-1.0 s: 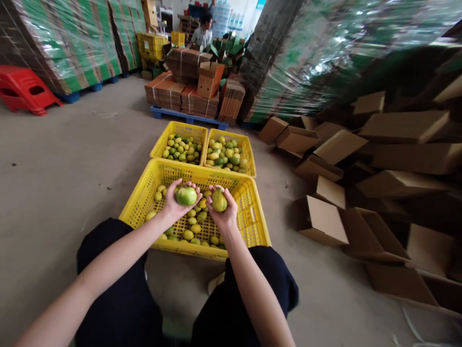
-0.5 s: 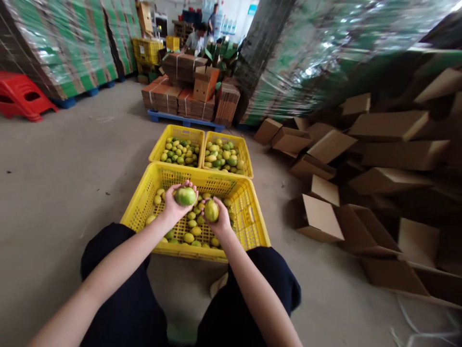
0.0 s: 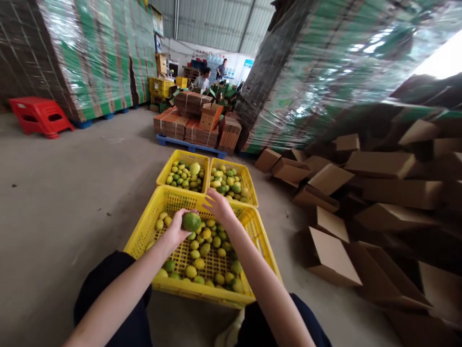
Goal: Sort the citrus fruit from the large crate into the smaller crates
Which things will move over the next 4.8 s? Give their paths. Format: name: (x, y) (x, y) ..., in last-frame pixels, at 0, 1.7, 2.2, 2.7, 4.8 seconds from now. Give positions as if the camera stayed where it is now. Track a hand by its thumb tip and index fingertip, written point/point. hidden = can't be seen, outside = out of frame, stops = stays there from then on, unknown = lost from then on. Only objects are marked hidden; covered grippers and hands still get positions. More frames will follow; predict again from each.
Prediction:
large green citrus fruit: (191, 222) (221, 204) hidden hidden hidden
left hand: (190, 211)/(194, 207) (220, 196)/(221, 198) (180, 237)/(179, 240) (175, 244)/(171, 242) (194, 238)/(194, 238)
right hand: (208, 188)/(208, 188) (231, 255)/(228, 256) (224, 261)/(221, 261) (219, 293)/(214, 280) (231, 246)/(232, 243)

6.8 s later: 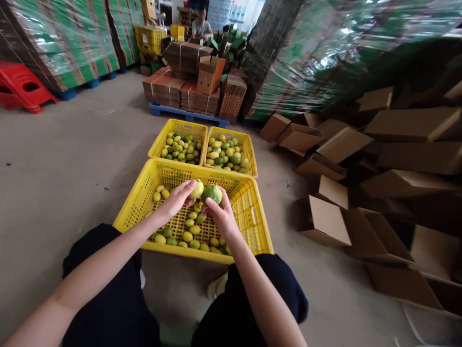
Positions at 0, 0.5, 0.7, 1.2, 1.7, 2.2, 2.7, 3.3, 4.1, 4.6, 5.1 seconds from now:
large bumpy green citrus fruit: (212, 195) (210, 208) (209, 204) (224, 196) (217, 197) (220, 203) (217, 205) (216, 195) (212, 190) (215, 199) (240, 198)
smooth pale yellow lemon: (196, 189) (195, 200) (197, 194) (204, 191) (200, 182) (179, 191) (180, 191) (186, 185) (196, 181) (200, 187) hidden
left hand: (197, 178)/(199, 187) (198, 182)/(189, 207) (202, 185)/(199, 196) (206, 202)/(200, 184) (194, 179)/(195, 179) (184, 175)/(185, 183) (179, 176)/(186, 179) (183, 175)/(196, 186) (192, 180)/(197, 179) (199, 186)/(203, 186) unknown
right hand: (206, 198)/(210, 188) (216, 194)/(202, 217) (215, 195)/(202, 204) (214, 203)/(234, 191) (227, 195)/(221, 189) (229, 191)/(222, 193) (225, 195)/(213, 192) (226, 187)/(207, 194) (222, 195)/(216, 187) (222, 195)/(210, 192) (247, 190)/(235, 190)

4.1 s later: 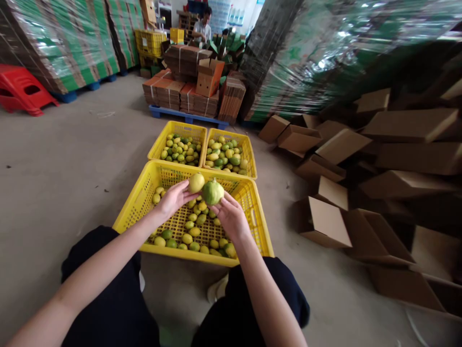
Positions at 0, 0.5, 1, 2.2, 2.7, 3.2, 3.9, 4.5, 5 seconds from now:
large bumpy green citrus fruit: (212, 192) (215, 201) (240, 200) hidden hidden hidden hidden hidden hidden
large oblong yellow lemon: hidden hidden hidden hidden hidden (210, 213) (215, 215) (193, 189) (189, 182)
right hand: (222, 197)/(216, 189) (222, 197)/(211, 194) (248, 192)/(236, 192) unknown

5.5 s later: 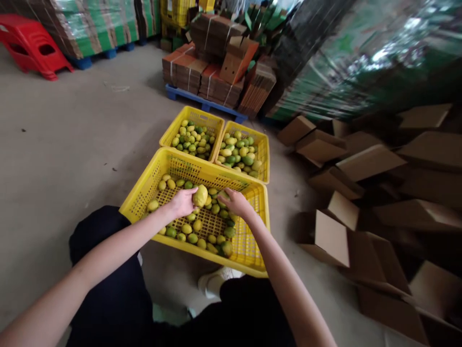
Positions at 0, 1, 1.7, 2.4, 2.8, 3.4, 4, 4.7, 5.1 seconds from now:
large oblong yellow lemon: (200, 196) (224, 217) (217, 216) (205, 205) (194, 208) (222, 214) (222, 204) (225, 211) (222, 214)
small yellow-green lemon: (223, 198) (232, 206) (228, 211) (219, 207) (215, 210) (200, 205) (197, 191) (202, 193) (203, 194)
left hand: (200, 188)/(205, 187) (212, 214)/(212, 191) (210, 206)/(208, 191) (201, 188)/(207, 189) (195, 184)/(201, 191) (205, 197)/(208, 199) (206, 198)/(200, 183) (208, 200)/(206, 187) (205, 190)/(202, 189)
right hand: (218, 197)/(222, 199) (222, 212)/(230, 196) (231, 203)/(228, 201) (223, 195)/(216, 200) (216, 201)/(211, 200) (206, 205)/(210, 196) (215, 200)/(220, 192) (212, 206)/(225, 194) (220, 198)/(219, 198)

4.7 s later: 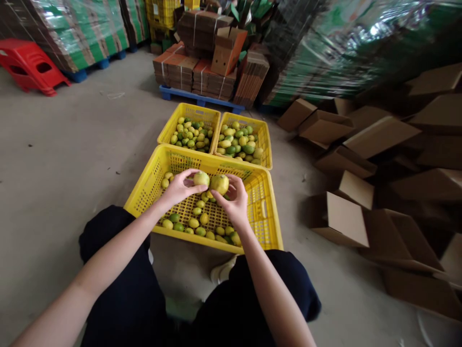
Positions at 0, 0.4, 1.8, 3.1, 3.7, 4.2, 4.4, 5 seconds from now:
large oblong yellow lemon: (219, 184) (216, 189) (218, 201) (223, 182) (212, 201) (216, 197) (218, 192) (220, 191)
left hand: (208, 186)/(205, 174) (204, 177)/(202, 178) (194, 178)/(205, 183) (205, 184)/(204, 170) (213, 195)/(207, 185) (199, 174)/(204, 173) (198, 169)/(200, 177) (190, 176)/(198, 177)
right hand: (212, 191)/(224, 179) (219, 182)/(219, 185) (223, 181)/(214, 185) (218, 191)/(227, 178) (210, 188)/(210, 190) (220, 180)/(216, 186) (223, 178)/(220, 182) (225, 181)/(220, 184)

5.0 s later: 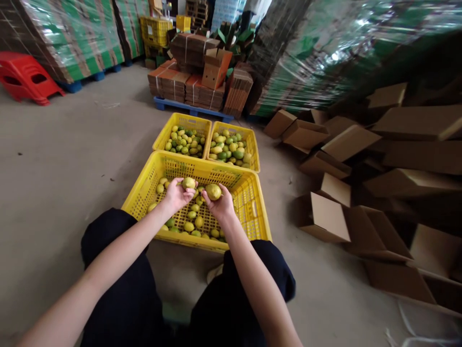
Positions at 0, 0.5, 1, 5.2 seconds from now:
large oblong yellow lemon: (213, 192) (210, 192) (220, 179) hidden
small yellow-green lemon: (188, 184) (194, 183) (202, 179) hidden
left hand: (185, 178)/(192, 179) (193, 170)/(204, 180) (204, 189)/(201, 170) (175, 243)/(171, 230)
right hand: (217, 182)/(212, 185) (213, 183)/(211, 186) (213, 185)/(222, 175) (191, 238)/(191, 231)

